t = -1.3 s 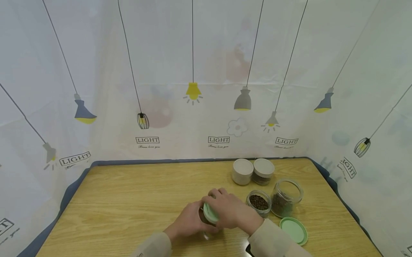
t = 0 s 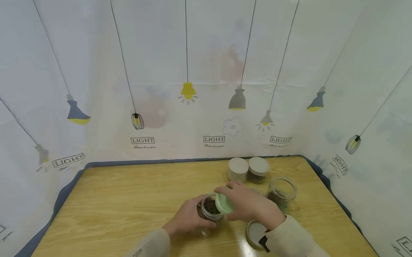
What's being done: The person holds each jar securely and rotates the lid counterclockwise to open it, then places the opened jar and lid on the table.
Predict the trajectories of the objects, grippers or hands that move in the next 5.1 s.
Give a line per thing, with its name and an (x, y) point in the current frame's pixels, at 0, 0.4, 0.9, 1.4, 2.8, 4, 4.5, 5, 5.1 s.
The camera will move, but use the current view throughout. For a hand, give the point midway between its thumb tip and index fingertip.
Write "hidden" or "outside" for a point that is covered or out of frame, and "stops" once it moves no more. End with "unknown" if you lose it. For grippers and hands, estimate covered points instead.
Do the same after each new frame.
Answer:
small glass jar of dark peppercorns: (210, 209) (215, 207) (217, 203) (216, 203) (218, 200) (228, 205) stops
green jar lid: (224, 204) (237, 205) (243, 214) (239, 229) (233, 238) stops
left hand: (215, 205) (219, 202) (219, 199) (219, 198) (221, 196) (230, 200) (231, 203) stops
right hand: (220, 200) (231, 201) (239, 209) (233, 223) (231, 233) (246, 223) (246, 223) stops

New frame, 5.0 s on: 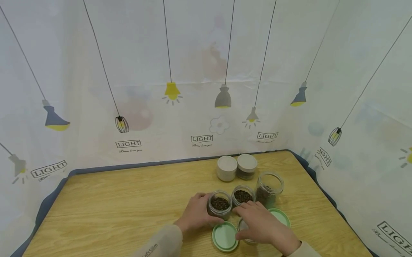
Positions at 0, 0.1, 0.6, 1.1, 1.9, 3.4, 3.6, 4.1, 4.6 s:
glass jar of white crystals: (227, 172) (227, 172) (227, 172) (227, 172) (226, 171) (194, 183) (189, 190) (184, 206) (182, 217)
gray jar lid: (227, 163) (227, 163) (227, 163) (227, 163) (227, 163) (194, 176) (190, 183) (185, 198) (185, 210)
left hand: (219, 202) (218, 202) (203, 194) (210, 176) (226, 169) (196, 179) (192, 185) (189, 200) (190, 210)
right hand: (233, 219) (232, 219) (234, 211) (233, 194) (232, 185) (216, 188) (211, 190) (196, 194) (184, 208)

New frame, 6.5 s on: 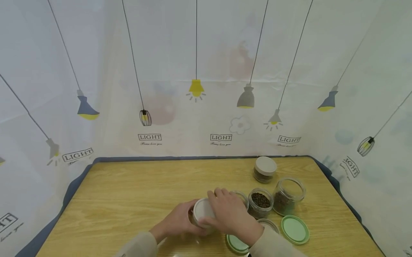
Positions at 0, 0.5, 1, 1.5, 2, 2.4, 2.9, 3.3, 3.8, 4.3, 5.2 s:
right hand: (205, 203) (206, 210) (200, 215) (200, 205) (201, 213) (198, 216) (202, 208) (202, 211) (199, 215) (198, 206) (195, 211)

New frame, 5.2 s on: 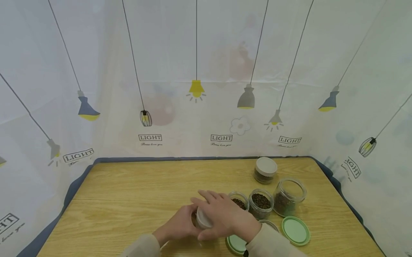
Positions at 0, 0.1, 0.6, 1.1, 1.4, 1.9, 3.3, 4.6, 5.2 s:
glass jar of white crystals: (200, 220) (199, 219) (199, 218) (200, 220) (199, 219) (199, 218) (203, 219) (201, 207) (200, 206)
gray jar lid: (206, 217) (206, 215) (207, 214) (206, 217) (206, 215) (207, 213) (212, 209) (223, 232) (221, 241)
left hand: (211, 214) (211, 214) (211, 215) (211, 215) (210, 215) (211, 214) (211, 213) (205, 202) (203, 201)
right hand: (195, 212) (195, 208) (200, 210) (197, 217) (198, 209) (201, 211) (208, 206) (221, 229) (215, 235)

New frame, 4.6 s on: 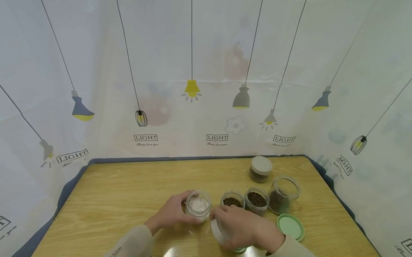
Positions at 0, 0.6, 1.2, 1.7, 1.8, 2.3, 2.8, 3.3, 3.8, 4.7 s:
glass jar of white crystals: (198, 206) (196, 206) (196, 205) (196, 204) (196, 204) (195, 204) (196, 205) (197, 205) (203, 206) (209, 210)
gray jar lid: (220, 231) (217, 239) (211, 241) stops
left hand: (201, 202) (200, 201) (199, 200) (199, 199) (199, 199) (199, 199) (198, 199) (200, 200) (206, 201) (210, 204)
right hand: (218, 227) (212, 234) (208, 235) (206, 235) (205, 235) (206, 237) (205, 238) (206, 236) (218, 231) unknown

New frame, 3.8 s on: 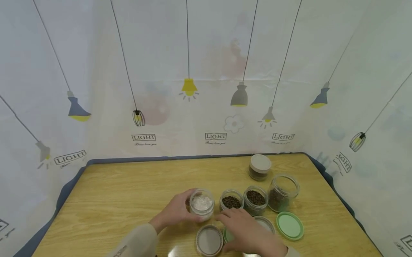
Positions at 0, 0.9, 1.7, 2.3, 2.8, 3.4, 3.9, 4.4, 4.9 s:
left hand: (205, 200) (209, 203) (208, 203) (200, 201) (200, 187) (193, 181) (182, 184) (181, 186) unknown

